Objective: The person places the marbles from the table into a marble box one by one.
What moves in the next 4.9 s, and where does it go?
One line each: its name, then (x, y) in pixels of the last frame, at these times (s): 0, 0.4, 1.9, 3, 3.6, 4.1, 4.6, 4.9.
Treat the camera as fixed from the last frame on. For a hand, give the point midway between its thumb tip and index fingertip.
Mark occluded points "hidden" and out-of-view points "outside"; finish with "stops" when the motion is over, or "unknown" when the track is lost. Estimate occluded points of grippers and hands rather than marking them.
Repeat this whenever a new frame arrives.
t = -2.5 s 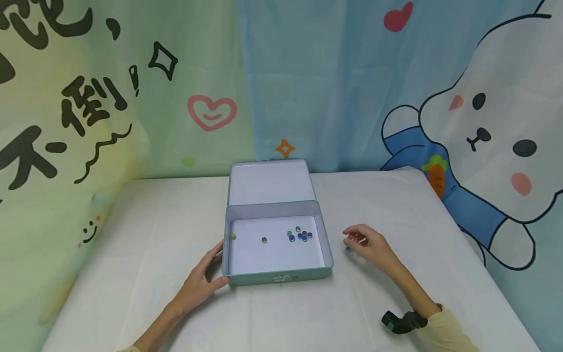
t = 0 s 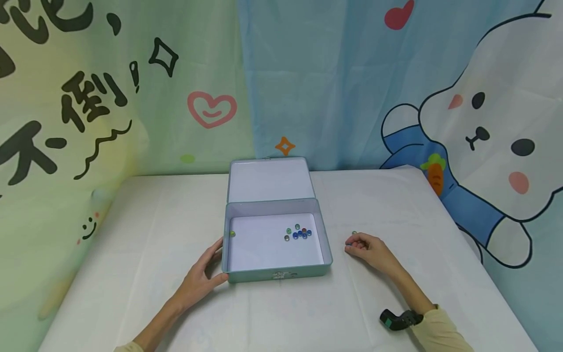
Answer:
blue glass marble: (347, 244) (348, 244) (337, 211) (245, 206) (246, 232) (244, 234) (257, 236) (257, 236)
right hand: (351, 244) (352, 244) (340, 211) (256, 209) (257, 231) (256, 234) (253, 223) (274, 208)

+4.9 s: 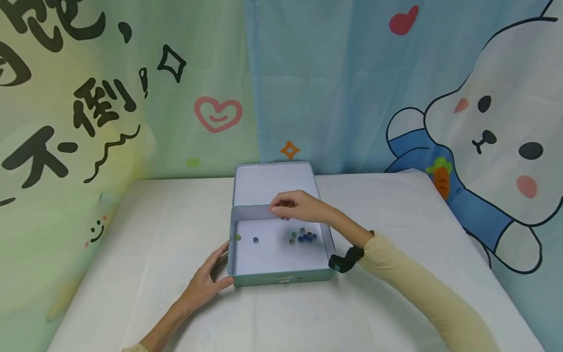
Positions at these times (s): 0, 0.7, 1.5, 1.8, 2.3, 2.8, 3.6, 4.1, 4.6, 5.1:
clear greenish glass marble: (360, 237) (360, 237) (359, 237) (359, 236) (361, 233) (362, 233) (359, 233) (356, 229) (336, 212) (277, 216)
right hand: (280, 211) (365, 229) (362, 237) (362, 235) (365, 229) (366, 229) (364, 230) (360, 228) (339, 213) (282, 218)

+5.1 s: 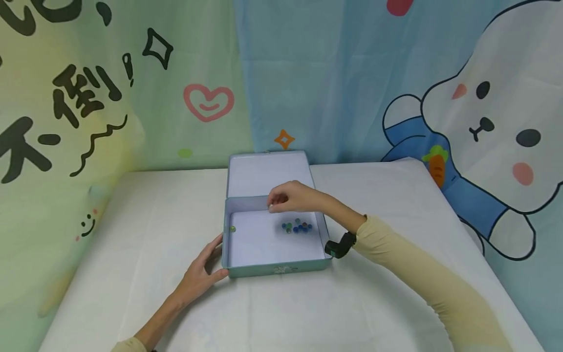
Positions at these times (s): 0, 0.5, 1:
clear greenish glass marble: (271, 207) (250, 232) (251, 234)
right hand: (277, 209) (258, 231) (259, 234)

